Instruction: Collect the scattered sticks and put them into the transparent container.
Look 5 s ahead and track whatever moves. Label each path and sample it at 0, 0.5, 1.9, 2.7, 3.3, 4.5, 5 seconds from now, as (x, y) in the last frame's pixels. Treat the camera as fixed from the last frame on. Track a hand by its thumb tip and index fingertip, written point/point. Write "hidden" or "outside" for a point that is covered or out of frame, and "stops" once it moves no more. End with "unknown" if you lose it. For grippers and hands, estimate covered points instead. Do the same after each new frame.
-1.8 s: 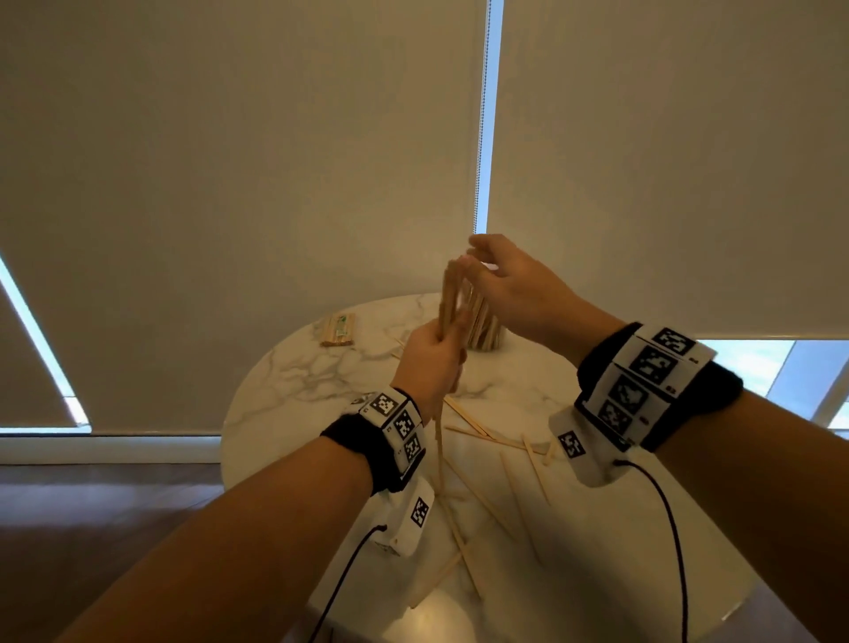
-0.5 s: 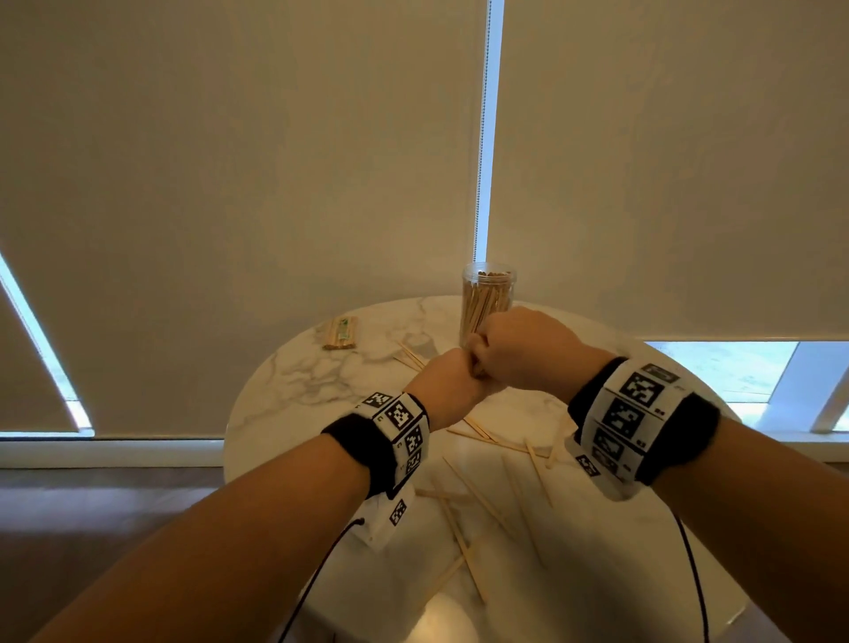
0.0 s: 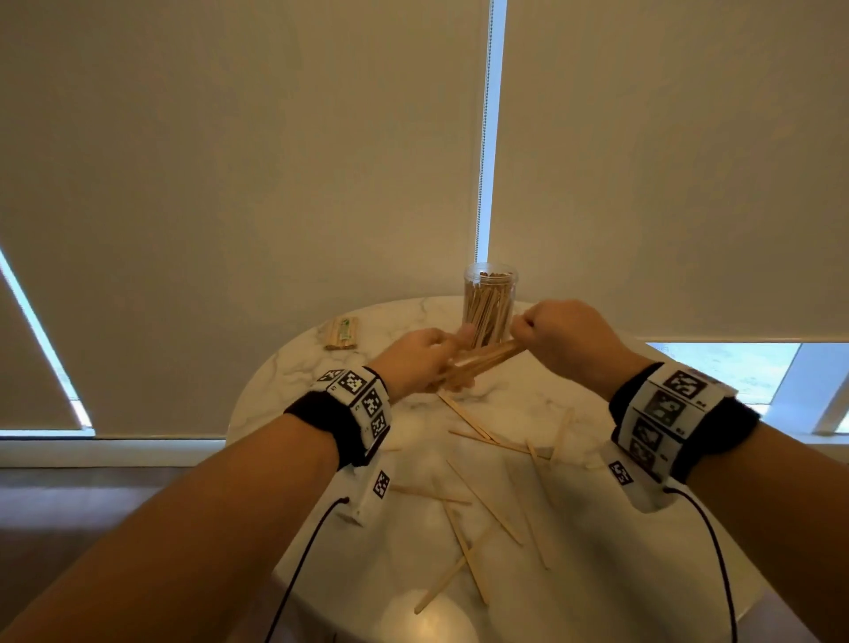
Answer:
bundle of wooden sticks: (480, 359) (472, 355) (490, 289) hidden hidden hidden hidden
small bunch of wooden sticks: hidden hidden hidden (429, 377) (427, 357) (457, 498) (431, 454)
small bunch of wooden sticks: hidden hidden hidden (458, 406) (491, 396) (555, 443) (608, 465)
left hand: (476, 327)/(466, 347) (472, 325)/(472, 348) (508, 299)/(480, 288) (418, 368)/(425, 360) (414, 370)/(414, 375) (473, 580)/(446, 532) (439, 495)/(433, 477)
right hand: (516, 316)/(538, 346) (484, 322)/(500, 358) (477, 264)/(487, 272) (452, 417)/(477, 408) (498, 405)/(507, 405) (565, 436)/(562, 437) (621, 466)/(617, 457)

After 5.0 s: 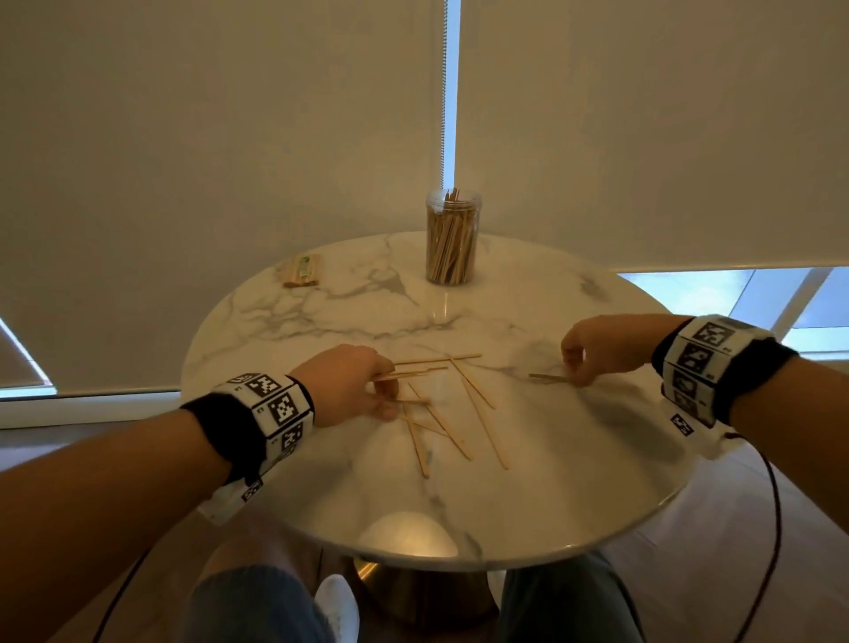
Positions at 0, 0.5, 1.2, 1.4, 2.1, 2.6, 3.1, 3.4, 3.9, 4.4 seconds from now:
small bunch of wooden sticks: (391, 377) (407, 392) (330, 334) (342, 331) (340, 320) (363, 343) (361, 335) (361, 334) (384, 331) (401, 306)
small bunch of wooden sticks: (564, 379) (533, 373) (424, 395) (434, 394) (435, 350) (451, 357) (419, 337) (441, 342) (483, 267) (509, 273)
left hand: (401, 413)/(395, 398) (398, 410)/(385, 405) (331, 338)/(339, 353) (348, 325)/(351, 358) (349, 334)/(337, 337) (349, 361)/(352, 359) (354, 356)/(357, 353) (353, 352)/(353, 352) (373, 343)/(364, 339) (396, 324)/(393, 320)
right hand: (575, 379)/(573, 371) (531, 369)/(535, 377) (434, 389)/(446, 393) (439, 397)/(453, 391) (435, 357)/(439, 348) (454, 360)/(461, 356) (418, 354)/(427, 345) (450, 351)/(458, 360) (481, 282)/(486, 296) (495, 254)/(486, 258)

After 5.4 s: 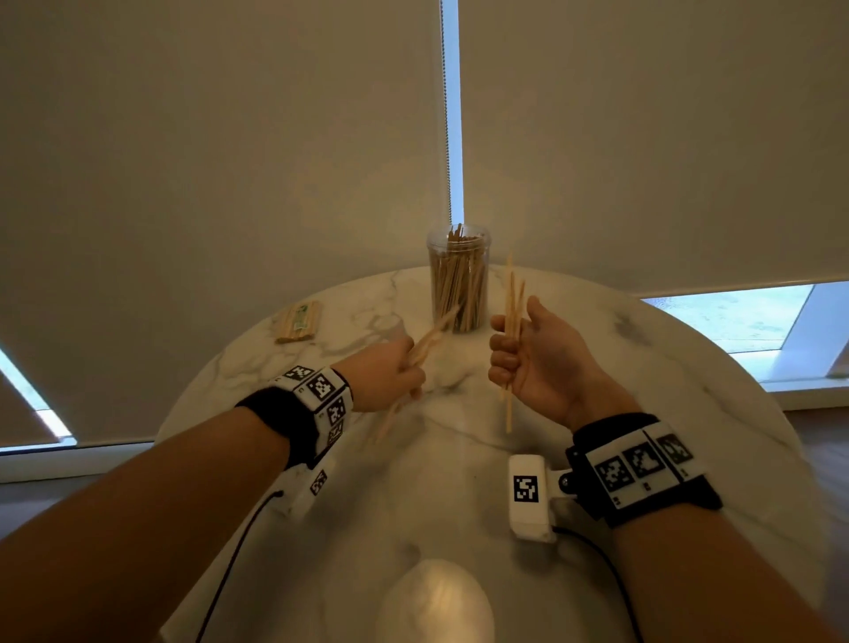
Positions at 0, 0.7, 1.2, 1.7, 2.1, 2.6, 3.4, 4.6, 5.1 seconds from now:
small bunch of wooden sticks: (417, 355) (479, 301) (462, 342) (419, 315) (459, 335) (427, 337) (415, 342) (442, 285) (405, 286)
single wooden stick: hidden hidden hidden hidden (513, 391) (494, 384) (480, 372) hidden hidden
left hand: (425, 365)/(416, 370) (498, 279)/(503, 314) (483, 318)/(486, 346) (412, 286)/(425, 287) (466, 301)/(492, 322) (421, 299)/(435, 311) (403, 306)/(413, 323) (438, 251)/(463, 308) (394, 255)/(411, 265)
right hand: (524, 302)/(497, 325) (493, 310)/(475, 330) (475, 337)/(464, 371) (465, 365)/(455, 377) (506, 307)/(504, 311) (510, 391)/(508, 401) (506, 394)/(507, 400) (463, 230)/(469, 182) (417, 304)/(428, 285)

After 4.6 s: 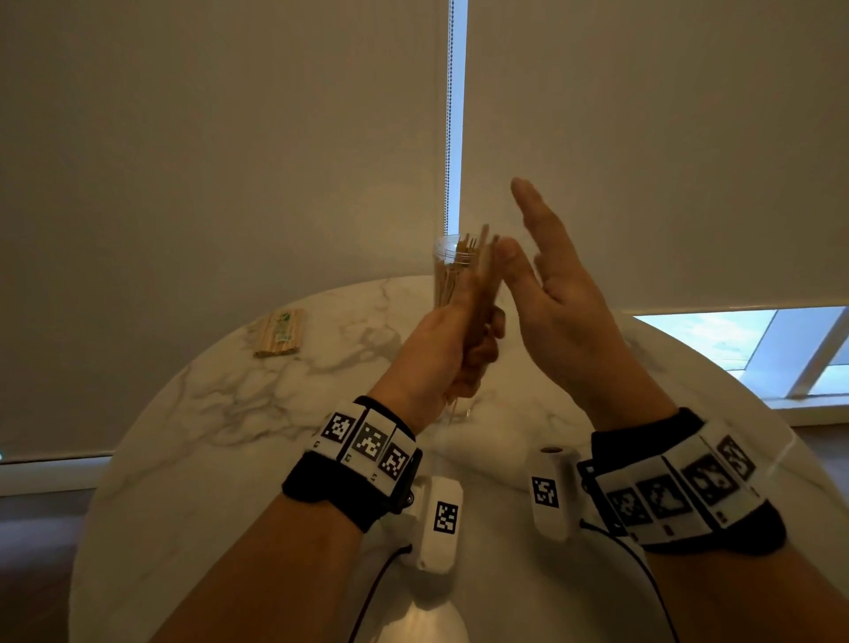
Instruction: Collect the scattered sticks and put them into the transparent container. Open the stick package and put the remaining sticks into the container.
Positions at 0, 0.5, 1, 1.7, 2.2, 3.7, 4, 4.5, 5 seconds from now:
small bunch of wooden sticks: (474, 305) (425, 303) (438, 317) (442, 327) (450, 348) (467, 266) hidden hidden hidden
left hand: (471, 265)/(497, 333) (412, 266)/(432, 279) (406, 273)/(420, 280) (408, 291)/(420, 287) (440, 312)/(448, 341) (492, 278)/(456, 257) (496, 273)/(458, 262) (491, 281)/(457, 258) (362, 282)/(348, 291)
right hand: (507, 243)/(513, 187) (444, 326)/(450, 303) (459, 322)/(469, 371) (473, 316)/(460, 327) (467, 332)/(465, 345) (444, 242)/(452, 252) (450, 253)/(445, 249) (449, 249)/(448, 252) (442, 243)/(468, 266)

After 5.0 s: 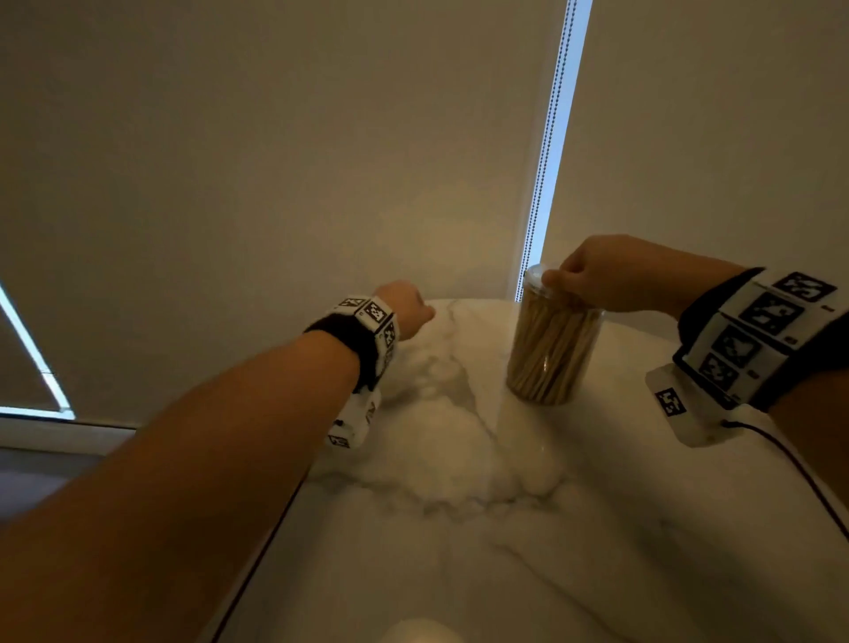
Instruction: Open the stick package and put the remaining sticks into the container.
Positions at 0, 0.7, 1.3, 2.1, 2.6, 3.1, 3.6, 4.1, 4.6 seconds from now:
clear plastic stick package: hidden hidden (487, 363) (491, 324) (514, 289) (436, 288) (509, 264) (471, 283) (555, 443)
thick bundle of wooden sticks: hidden hidden hidden hidden hidden hidden (556, 353) (627, 341) (611, 364)
left hand: (433, 306)/(415, 313) (422, 363)/(421, 358) (441, 262)/(474, 300) (501, 312)/(503, 311) (519, 276)/(533, 276) (411, 236)/(431, 240) (502, 208)/(514, 204) (463, 261)/(452, 237) (537, 283)/(525, 315)
right hand: (541, 274)/(569, 306) (552, 376)/(523, 369) (545, 392)/(527, 384) (563, 338)/(564, 332) (566, 353)/(566, 362) (598, 334)/(563, 370) (587, 373)/(541, 389) (671, 352)/(648, 393) (670, 343)/(654, 399)

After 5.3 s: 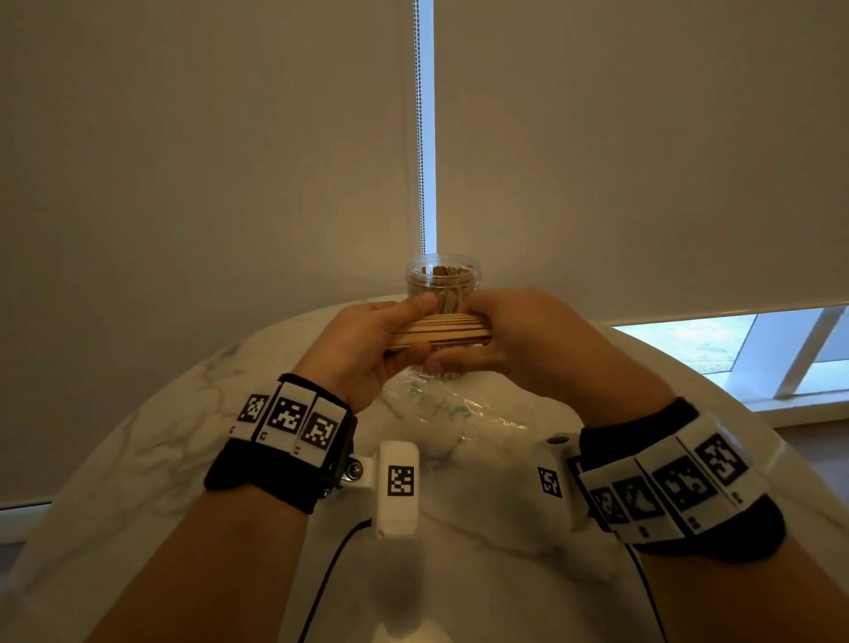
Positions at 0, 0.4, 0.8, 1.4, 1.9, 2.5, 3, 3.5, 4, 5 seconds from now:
thick bundle of wooden sticks: (444, 331) (461, 352) (442, 340) (456, 243) (439, 257) (443, 279) (433, 270) (434, 274) (434, 275) (442, 291)
left hand: (431, 297)/(436, 311) (457, 292)/(452, 352) (433, 294)/(436, 335) (486, 293)/(392, 234) (467, 302)/(420, 265) stops
right hand: (426, 362)/(452, 335) (446, 382)/(490, 379) (444, 305)/(470, 357) (446, 216)/(485, 228) (422, 243)/(455, 235) (425, 258)/(433, 259) (442, 255)/(443, 252) (435, 269)/(432, 262) (436, 261)/(447, 265) (434, 263)/(430, 267)

